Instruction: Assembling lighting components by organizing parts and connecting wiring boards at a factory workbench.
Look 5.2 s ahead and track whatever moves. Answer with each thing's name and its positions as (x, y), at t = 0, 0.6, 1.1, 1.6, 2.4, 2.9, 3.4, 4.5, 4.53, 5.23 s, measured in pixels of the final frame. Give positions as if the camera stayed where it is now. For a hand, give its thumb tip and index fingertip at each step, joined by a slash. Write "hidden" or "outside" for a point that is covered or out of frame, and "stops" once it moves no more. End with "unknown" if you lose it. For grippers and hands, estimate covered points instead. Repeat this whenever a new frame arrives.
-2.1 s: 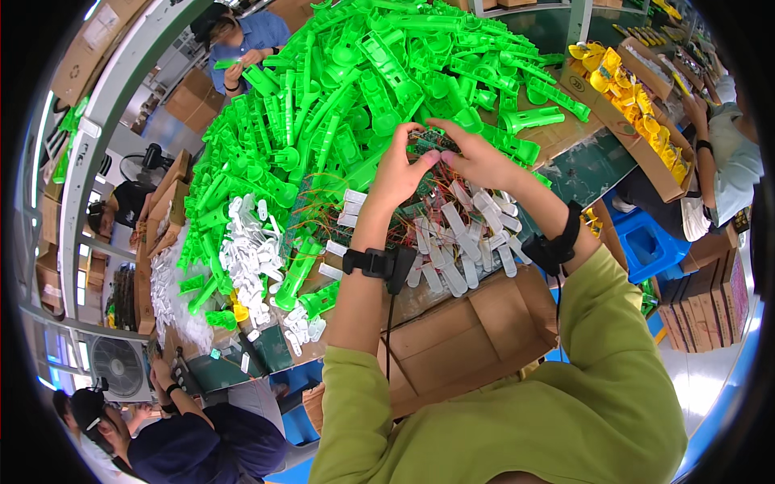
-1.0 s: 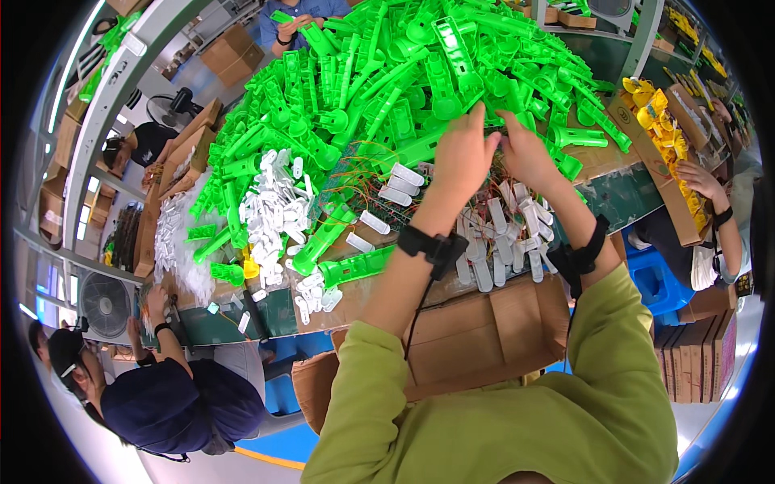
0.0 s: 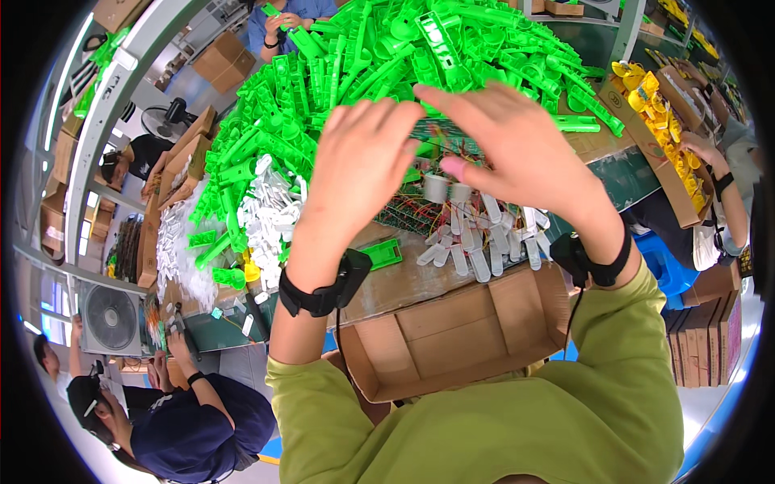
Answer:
green circuit board strip with wires and white tabs: (434, 131) (486, 134) (478, 117) (458, 119) (475, 137) (480, 140) hidden hidden hidden hidden
stack of long wired circuit board panels: (409, 213) (409, 213) (409, 213) (409, 213) (409, 213) (409, 213) (406, 209) (387, 203) (386, 201) (392, 191)
left hand: (408, 145)/(408, 115) (454, 133)/(447, 121) (452, 125)/(452, 126) (445, 129)/(430, 117) (467, 138)/(456, 131) (476, 136)/(465, 115) (379, 191)/(380, 167) (382, 219)/(368, 227) (382, 216)/(373, 223) (396, 183)/(385, 179)
right hand: (467, 137)/(445, 88) (501, 144)/(507, 137) (477, 123)/(478, 111) (459, 134)/(467, 126) (478, 145)/(481, 133) (489, 141)/(476, 102) (488, 143)/(477, 117) (420, 225)/(409, 186) (420, 224)/(409, 186) (425, 194)/(415, 179)

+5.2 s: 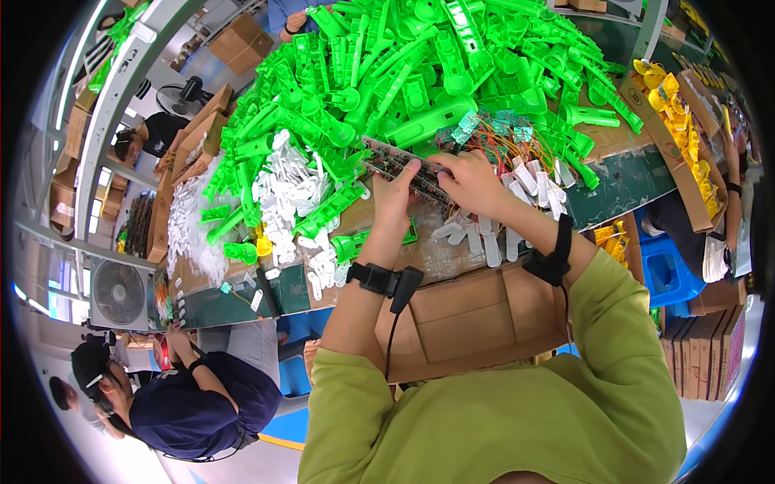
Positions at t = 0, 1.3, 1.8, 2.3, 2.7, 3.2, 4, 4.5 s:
stack of long wired circuit board panels: (409, 169) (495, 119) (481, 131) (479, 119) (498, 108) (495, 105) (485, 109) (483, 108)
left hand: (414, 163)/(403, 158) (502, 157)/(495, 108) (454, 137)/(449, 116) (457, 146)/(450, 136) (463, 118)/(452, 118) (443, 98)/(423, 87) (466, 123)/(451, 118) (459, 114)/(444, 120)
right hand: (443, 174)/(433, 159) (505, 137)/(481, 75) (505, 139)/(511, 132) (517, 122)/(515, 131) (526, 115)/(530, 118) (532, 108)/(534, 109) (520, 103)/(529, 108) (518, 104)/(529, 109)

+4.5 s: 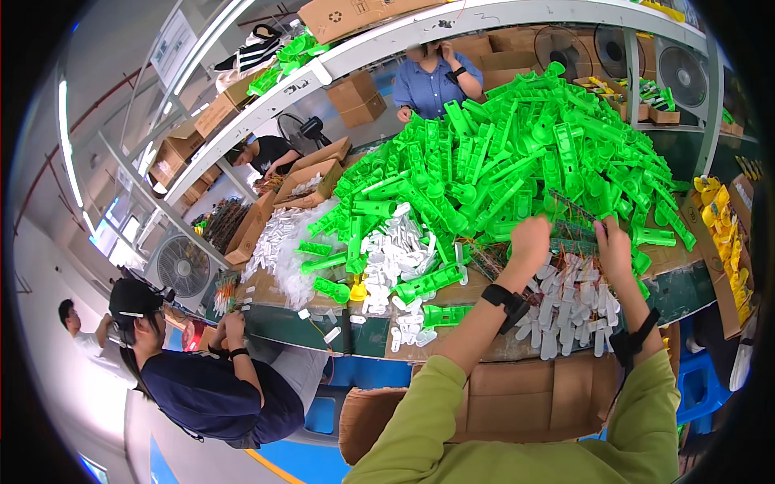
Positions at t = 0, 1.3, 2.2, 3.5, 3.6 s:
stack of long wired circuit board panels: (573, 225) (572, 220) (565, 223) (566, 210) (568, 209)
left hand: (553, 226)/(540, 228) (561, 232)/(546, 229) (553, 225)/(542, 226) (562, 241)/(546, 221) (563, 240)/(549, 218)
right hand: (598, 224)/(606, 229) (593, 218)/(598, 227) (586, 224)/(593, 231) (582, 217)/(589, 225) (584, 217)/(590, 225)

